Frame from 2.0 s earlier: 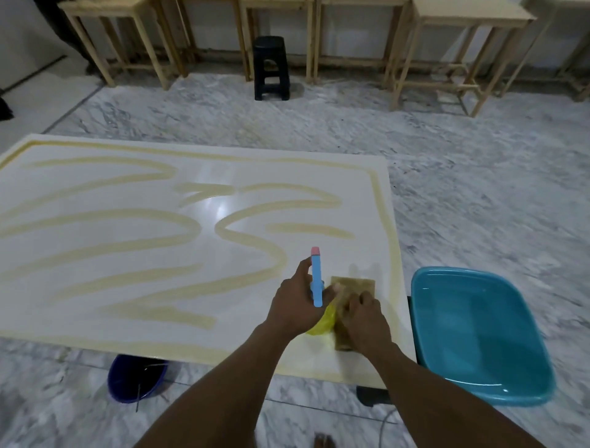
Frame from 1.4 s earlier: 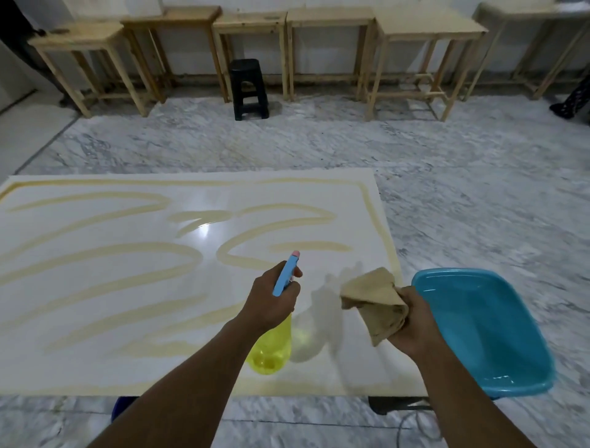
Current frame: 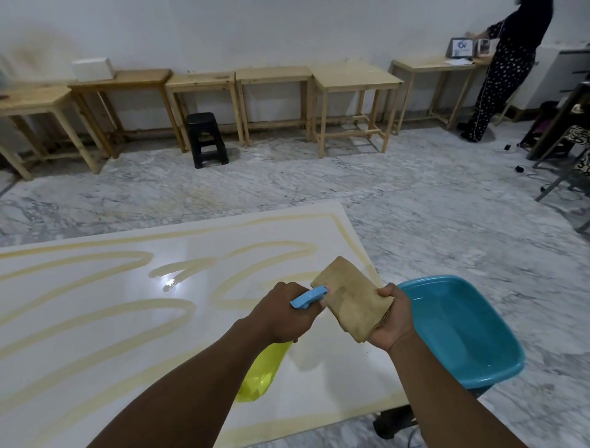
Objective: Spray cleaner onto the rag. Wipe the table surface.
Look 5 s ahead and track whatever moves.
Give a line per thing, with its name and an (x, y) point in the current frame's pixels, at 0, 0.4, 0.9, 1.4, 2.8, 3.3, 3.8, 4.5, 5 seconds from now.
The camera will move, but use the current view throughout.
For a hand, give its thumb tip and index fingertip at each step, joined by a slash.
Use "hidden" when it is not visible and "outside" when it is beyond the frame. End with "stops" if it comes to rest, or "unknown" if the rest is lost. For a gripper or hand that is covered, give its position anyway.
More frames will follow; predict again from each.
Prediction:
yellow spray bottle with blue trigger: (272, 355) (269, 355) (263, 347) (262, 295) (253, 360) (241, 272) (218, 332) (184, 333) (191, 288)
tan cloth rag: (352, 297) (351, 295) (342, 292) (320, 226) (332, 325) (283, 219) (287, 307) (265, 262) (262, 239)
left hand: (323, 297)/(302, 315) (322, 302)/(295, 318) (317, 299)/(294, 313) (281, 246)/(284, 246) (274, 291)/(277, 284) (256, 235)/(260, 231) (243, 277)/(246, 271) (216, 274)/(220, 277) (217, 249)/(221, 249)
right hand: (371, 292)/(346, 283) (371, 290)/(348, 280) (359, 284)/(337, 280) (321, 226)/(315, 227) (330, 304)/(319, 316) (293, 224)/(280, 221) (293, 325)/(274, 312) (276, 261)/(269, 258) (271, 257)/(259, 247)

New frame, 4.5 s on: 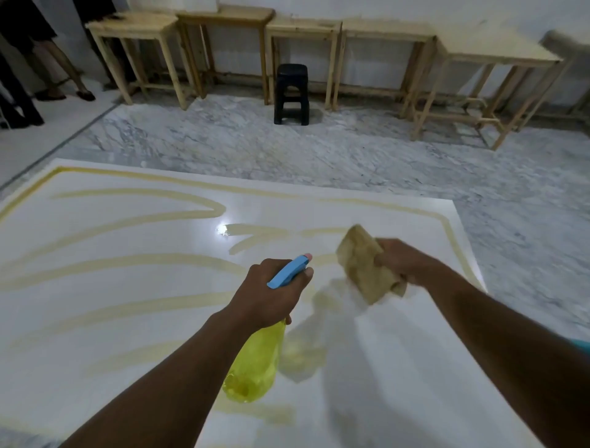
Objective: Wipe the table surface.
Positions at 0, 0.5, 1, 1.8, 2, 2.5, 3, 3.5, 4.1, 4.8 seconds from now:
yellow spray bottle with blue trigger: (262, 340) (271, 280) (189, 437) (230, 276) (228, 270) (163, 374) (123, 394) (165, 274) (143, 330) (118, 384)
tan cloth rag: (368, 264) (353, 230) (297, 391) (316, 208) (322, 227) (285, 369) (267, 350) (274, 214) (253, 336) (288, 307)
left hand: (310, 267)/(314, 273) (309, 229)/(313, 230) (254, 336)/(260, 335) (268, 218)/(275, 216) (268, 217)/(268, 222) (226, 294)/(226, 300) (190, 302)/(193, 304) (209, 213)/(211, 218) (197, 262)/(197, 268) (186, 301)/(190, 302)
right hand: (375, 263)/(364, 255) (354, 249)/(341, 233) (307, 405)/(291, 389) (325, 217)/(320, 205) (317, 248)/(311, 228) (285, 433)/(268, 384) (269, 355)/(265, 340) (281, 224)/(272, 211) (249, 362)/(232, 334) (295, 305)/(294, 290)

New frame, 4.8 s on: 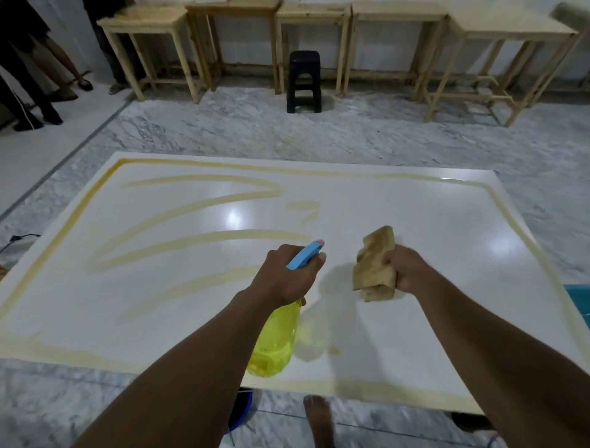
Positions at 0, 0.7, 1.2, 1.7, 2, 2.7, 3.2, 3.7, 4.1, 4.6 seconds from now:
yellow spray bottle with blue trigger: (280, 319) (308, 234) (282, 318) (286, 340) (350, 270) (368, 220) (341, 279) (260, 330) (243, 245) (248, 203)
tan cloth rag: (375, 265) (356, 230) (346, 346) (373, 317) (422, 251) (397, 265) (374, 340) (340, 311) (306, 208) (304, 193)
left hand: (323, 251)/(327, 251) (341, 190)/(338, 197) (327, 251)/(331, 252) (338, 265)/(341, 263) (395, 217)/(400, 217) (401, 178)/(398, 188) (382, 220)/(374, 233) (303, 250)/(303, 256) (272, 186)/(275, 190) (273, 159)/(275, 164)
right hand: (385, 262)/(377, 251) (353, 245)/(338, 226) (350, 394)/(328, 358) (382, 310)/(370, 303) (434, 247)/(427, 235) (396, 279)/(381, 266) (374, 369)/(352, 355) (351, 298)/(338, 293) (312, 212)/(307, 204) (298, 202)/(300, 201)

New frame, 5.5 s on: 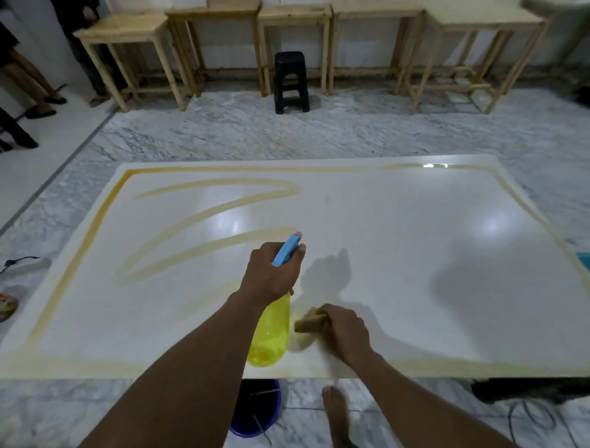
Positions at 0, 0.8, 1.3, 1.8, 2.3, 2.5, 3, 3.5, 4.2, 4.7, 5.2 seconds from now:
yellow spray bottle with blue trigger: (274, 309) (288, 228) (296, 203) (297, 220) (283, 307) (276, 332) (289, 330) (280, 349) (227, 261) (241, 191) (252, 196)
tan cloth rag: (312, 323) (340, 190) (327, 188) (324, 225) (323, 309) (322, 327) (393, 286) (347, 314) (271, 218) (287, 166) (287, 199)
left hand: (303, 244)/(305, 250) (310, 175)/(307, 190) (317, 160)/(309, 177) (316, 175)/(316, 186) (307, 246)/(309, 262) (302, 263)/(306, 269) (319, 265)/(321, 277) (309, 286)/(306, 299) (246, 200)/(247, 211) (258, 149)/(259, 158) (269, 154)/(264, 170)
right hand: (328, 323)/(316, 316) (341, 190)/(345, 186) (321, 200)/(321, 186) (328, 247)/(321, 231) (338, 360)/(322, 329) (335, 371)/(322, 341) (399, 303)/(399, 287) (342, 333)/(339, 327) (266, 205)/(270, 221) (287, 180)/(287, 166) (284, 217)/(280, 201)

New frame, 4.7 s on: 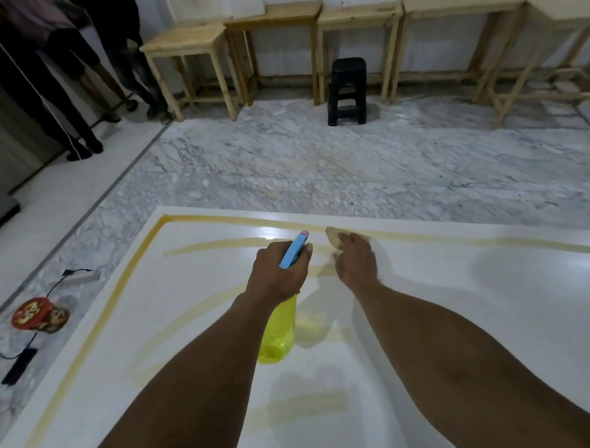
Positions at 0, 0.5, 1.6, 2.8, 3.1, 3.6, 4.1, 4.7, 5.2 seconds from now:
yellow spray bottle with blue trigger: (280, 307) (294, 309) outside (238, 312) (226, 374) outside (187, 404) (199, 317) (194, 364)
tan cloth rag: (343, 238) (339, 282) outside (301, 270) (292, 340) outside (278, 329) (282, 241) (263, 304)
left hand: (309, 244)/(308, 256) (322, 248)/(314, 266) outside (257, 252)/(254, 266) (250, 300)/(248, 315) outside (202, 316)/(207, 332) (211, 255)/(211, 273) (205, 293)/(208, 306)
right hand: (341, 257)/(342, 237) (334, 310)/(330, 282) outside (311, 291)/(296, 278) (308, 367)/(286, 348) outside (276, 317)/(276, 317) (278, 258)/(278, 250) (273, 323)/(260, 312)

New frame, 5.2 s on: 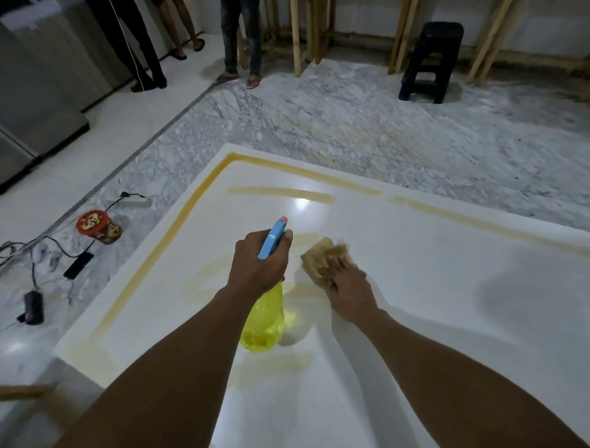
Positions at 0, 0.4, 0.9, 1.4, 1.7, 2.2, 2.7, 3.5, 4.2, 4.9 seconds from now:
yellow spray bottle with blue trigger: (265, 297) (198, 401) (170, 404) (230, 243) (241, 231) (229, 264) (138, 412) (156, 309) (165, 302) (41, 385)
tan cloth rag: (325, 260) (288, 367) (273, 364) (324, 178) (318, 194) (285, 266) (241, 389) (265, 213) (247, 266) (188, 373)
left hand: (286, 231)/(285, 245) (234, 315)/(238, 328) (209, 312)/(213, 329) (255, 177)/(261, 186) (263, 178)/(263, 191) (253, 204)/(251, 222) (178, 328)/(183, 344) (177, 238)/(179, 258) (184, 238)/(187, 253) (79, 305)/(89, 320)
right hand: (332, 281)/(320, 267) (302, 402)/(282, 375) (285, 343)/(266, 347) (332, 196)/(324, 177) (314, 214)/(312, 200) (293, 287)/(275, 274) (250, 417)/(232, 397) (272, 228)/(266, 210) (240, 281)/(240, 273) (188, 352)/(189, 350)

